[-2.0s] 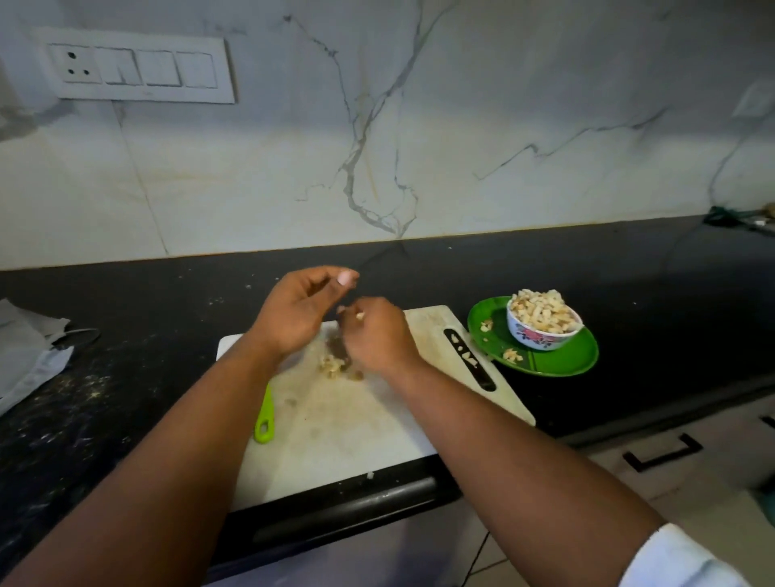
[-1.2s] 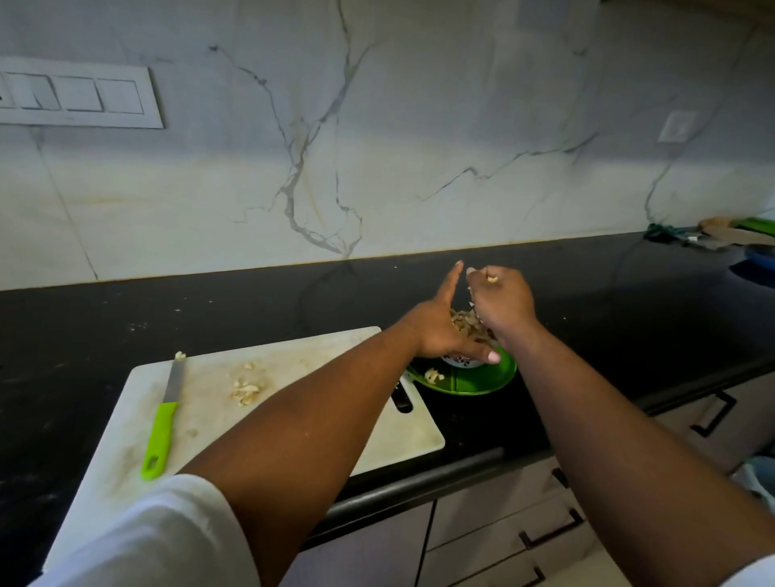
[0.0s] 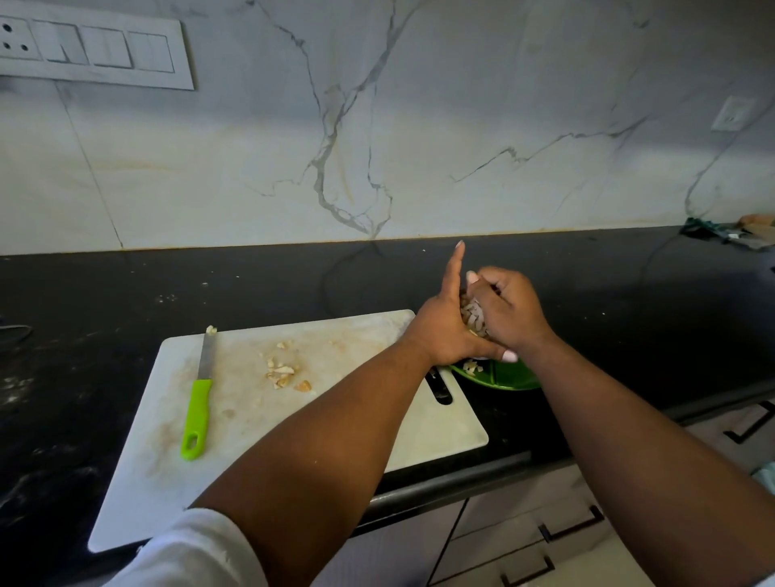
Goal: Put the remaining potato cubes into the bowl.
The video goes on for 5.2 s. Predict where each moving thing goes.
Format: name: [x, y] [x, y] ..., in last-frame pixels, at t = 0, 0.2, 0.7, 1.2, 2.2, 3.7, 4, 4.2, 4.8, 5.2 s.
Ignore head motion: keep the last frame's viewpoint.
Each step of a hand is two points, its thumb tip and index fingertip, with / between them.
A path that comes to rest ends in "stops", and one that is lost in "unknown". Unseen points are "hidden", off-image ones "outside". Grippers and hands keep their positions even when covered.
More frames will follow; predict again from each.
left hand: [514, 360]/[459, 243] [514, 356]/[458, 245] [523, 335]/[469, 247] [385, 218]/[422, 222] [226, 271]/[255, 292] [293, 306]/[295, 323] [304, 326]/[303, 319] [328, 333]/[325, 317] [428, 374]/[410, 331] [433, 371]/[402, 360]
right hand: [470, 275]/[471, 300] [461, 272]/[458, 289] [489, 246]/[477, 275] [497, 228]/[482, 254] [256, 391]/[257, 393] [291, 385]/[288, 392] [292, 383]/[294, 388] [338, 352]/[345, 350] [478, 295]/[465, 299] [482, 285]/[462, 286]

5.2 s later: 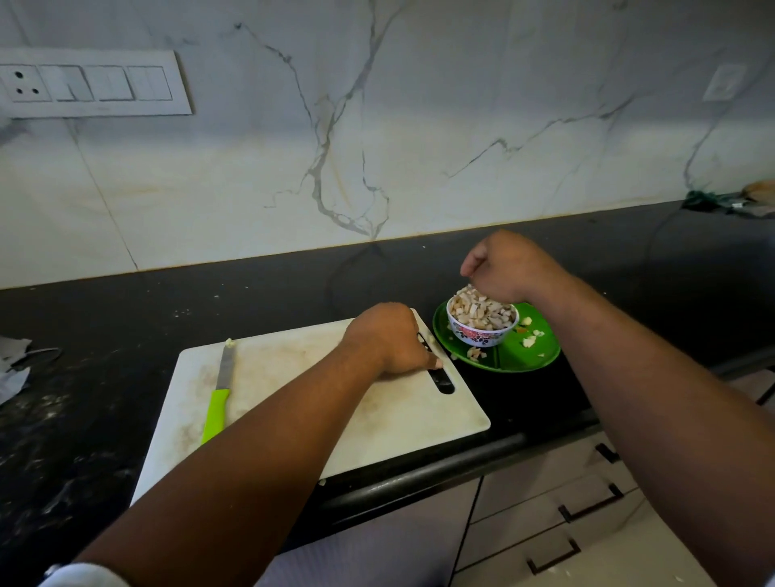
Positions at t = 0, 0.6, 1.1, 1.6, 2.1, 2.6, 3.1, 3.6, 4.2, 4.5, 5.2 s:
left hand: [439, 359]/[410, 351] [428, 354]/[423, 359] [428, 348]/[426, 349] [439, 357]/[425, 347] [477, 280]/[481, 285] [441, 275]/[470, 267] [273, 312]/[285, 302] [287, 328]/[291, 316] [354, 320]/[354, 315] [442, 312]/[439, 302] [252, 365]/[247, 346]
right hand: [480, 273]/[461, 276] [463, 276]/[466, 281] [463, 280]/[467, 284] [477, 279]/[481, 282] [498, 274]/[492, 279] [501, 269]/[489, 262] [337, 363]/[321, 347] [332, 392]/[307, 390] [375, 339]/[372, 340] [477, 268]/[469, 273] [300, 376]/[306, 367]

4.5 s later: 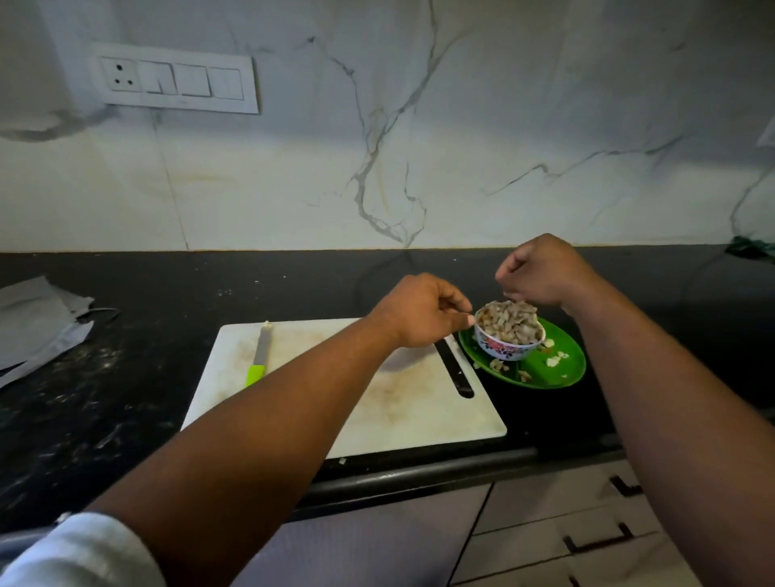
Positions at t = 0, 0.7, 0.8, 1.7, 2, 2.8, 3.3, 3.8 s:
left hand: [471, 320]/[468, 311] [288, 347]/[284, 329] [250, 396]/[244, 353] [229, 411]/[239, 347] [227, 412]/[239, 354] [211, 393]/[228, 341] [270, 360]/[265, 333] [322, 412]/[299, 363]
right hand: [509, 283]/[501, 287] [331, 362]/[337, 354] [273, 397]/[288, 363] [250, 315]/[236, 313] [234, 333]/[223, 332] [380, 303]/[374, 298] [497, 295]/[499, 288] [365, 376]/[360, 381]

